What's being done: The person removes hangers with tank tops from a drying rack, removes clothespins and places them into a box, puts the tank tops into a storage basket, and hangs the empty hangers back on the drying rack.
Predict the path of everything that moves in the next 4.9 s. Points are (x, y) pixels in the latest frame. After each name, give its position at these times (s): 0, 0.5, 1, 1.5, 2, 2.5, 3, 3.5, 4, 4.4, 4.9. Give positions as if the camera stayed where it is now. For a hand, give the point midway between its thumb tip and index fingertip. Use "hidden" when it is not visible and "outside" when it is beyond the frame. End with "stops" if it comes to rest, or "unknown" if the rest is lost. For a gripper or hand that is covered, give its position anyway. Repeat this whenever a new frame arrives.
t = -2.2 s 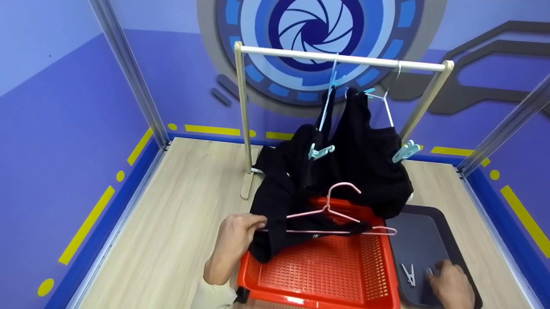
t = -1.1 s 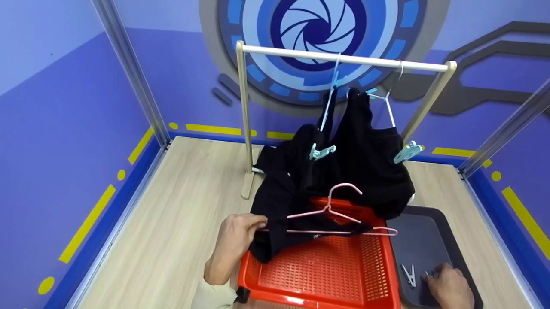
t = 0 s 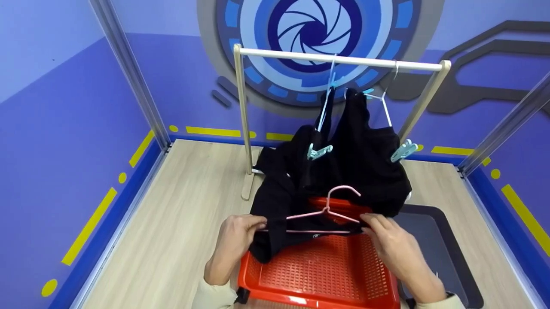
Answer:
pink hanger: (327, 220) (326, 222) (326, 223) (325, 223) (335, 219) (344, 215) (346, 207) (333, 221) (328, 223) (326, 223) (297, 215)
black tank top: (278, 210) (279, 210) (282, 209) (281, 208) (281, 209) (281, 216) (286, 217) (290, 221) (290, 221) (288, 221) (285, 222)
left hand: (269, 225) (269, 225) (279, 221) (276, 219) (261, 214) (247, 208) (280, 228) (281, 218) (276, 219) (266, 219) (238, 218)
right hand: (365, 225) (364, 226) (371, 233) (374, 235) (385, 229) (398, 227) (394, 226) (379, 230) (376, 229) (380, 232) (387, 229)

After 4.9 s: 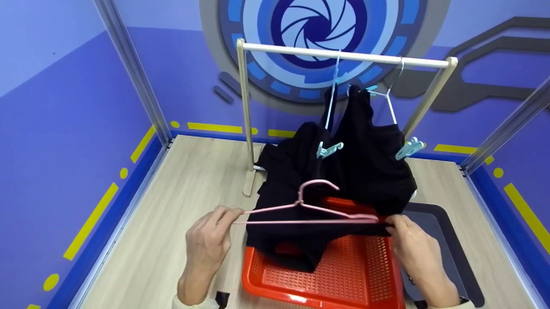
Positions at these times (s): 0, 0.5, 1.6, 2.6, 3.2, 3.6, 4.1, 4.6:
pink hanger: (300, 212) (280, 206) (222, 207) (237, 186) stops
black tank top: (287, 219) (286, 222) (286, 221) (279, 221) (276, 219) (271, 216) (275, 217) (271, 223)
left hand: (241, 215) (227, 218) (177, 238) (209, 230) stops
right hand: (389, 227) (370, 239) (354, 241) (268, 209) (274, 199) (282, 206) (277, 238) (267, 208)

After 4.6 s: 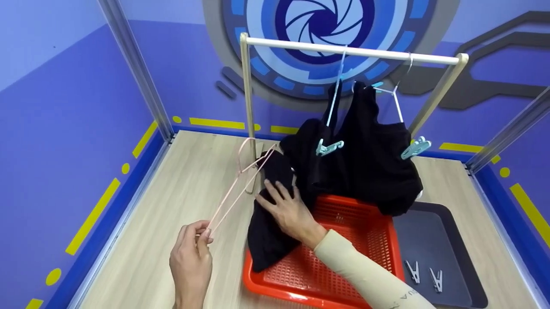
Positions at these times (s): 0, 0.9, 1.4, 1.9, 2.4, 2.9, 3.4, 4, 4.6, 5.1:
pink hanger: (242, 183) (243, 181) (243, 182) (244, 183) (244, 183) (249, 184) (259, 187) (265, 189) (265, 188) (260, 186)
black tank top: (273, 221) (276, 214) (277, 222) (283, 231) (283, 230) (284, 233) (290, 238) (295, 242) stops
left hand: (213, 228) (213, 228) (214, 229) (214, 230) (214, 231) (219, 232) (229, 232) (237, 233) (237, 233) (232, 232)
right hand: (269, 205) (287, 204) (281, 225) (274, 198) (282, 196) (301, 235) (309, 261) (336, 258) (387, 234) (394, 238)

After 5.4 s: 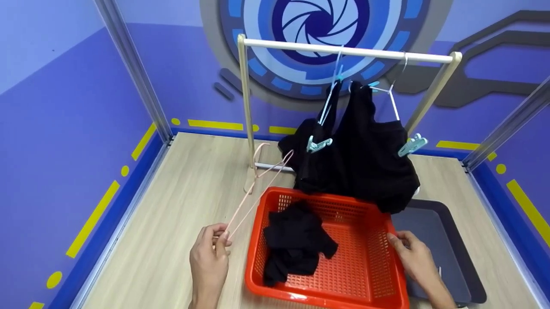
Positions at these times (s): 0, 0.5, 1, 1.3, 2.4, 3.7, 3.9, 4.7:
pink hanger: (259, 186) (260, 186) (261, 186) (261, 186) (257, 131) (263, 96) (264, 99) (268, 97)
left hand: (231, 232) (232, 232) (233, 231) (233, 231) (228, 177) (238, 132) (239, 134) (298, 146)

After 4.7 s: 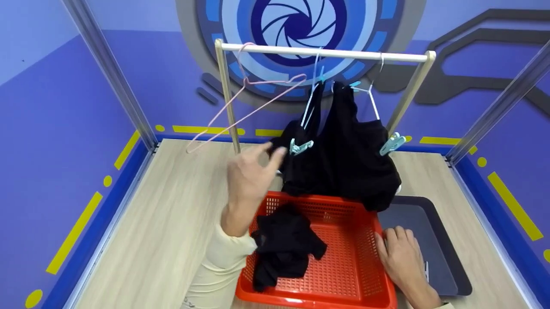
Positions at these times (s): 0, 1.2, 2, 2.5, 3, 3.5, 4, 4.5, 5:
light blue hanger: (310, 100) (302, 101) (278, 101) (269, 132) (270, 175) (275, 212) (308, 219) (322, 217) (317, 212)
black tank top: (299, 158) (298, 152) (272, 149) (265, 170) (278, 174) (278, 190) (289, 194) (301, 194) (301, 193)
teal blue clothespin: (322, 76) (330, 76) (328, 67) (327, 99) (333, 154) (341, 199) (367, 213) (378, 216) (374, 214)
mint green clothespin: (301, 147) (266, 132) (219, 136) (202, 167) (196, 201) (192, 228) (228, 224) (252, 216) (253, 208)
left hand: (281, 149) (272, 149) (227, 151) (212, 183) (206, 216) (200, 243) (232, 238) (255, 229) (256, 220)

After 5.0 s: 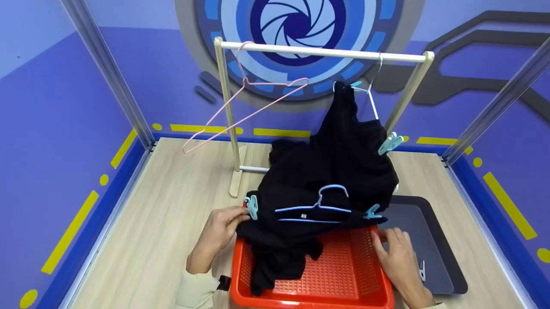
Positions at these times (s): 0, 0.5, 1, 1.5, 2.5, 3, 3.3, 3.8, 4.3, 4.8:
teal blue clothespin: (372, 213) (372, 210) (371, 210) (370, 213) (384, 213) (404, 211) (412, 211) (403, 224) (389, 234) (387, 240)
right hand: (377, 237) (384, 229) (379, 217) (375, 218) (390, 220) (405, 214) (413, 214) (406, 227) (393, 236) (394, 242)

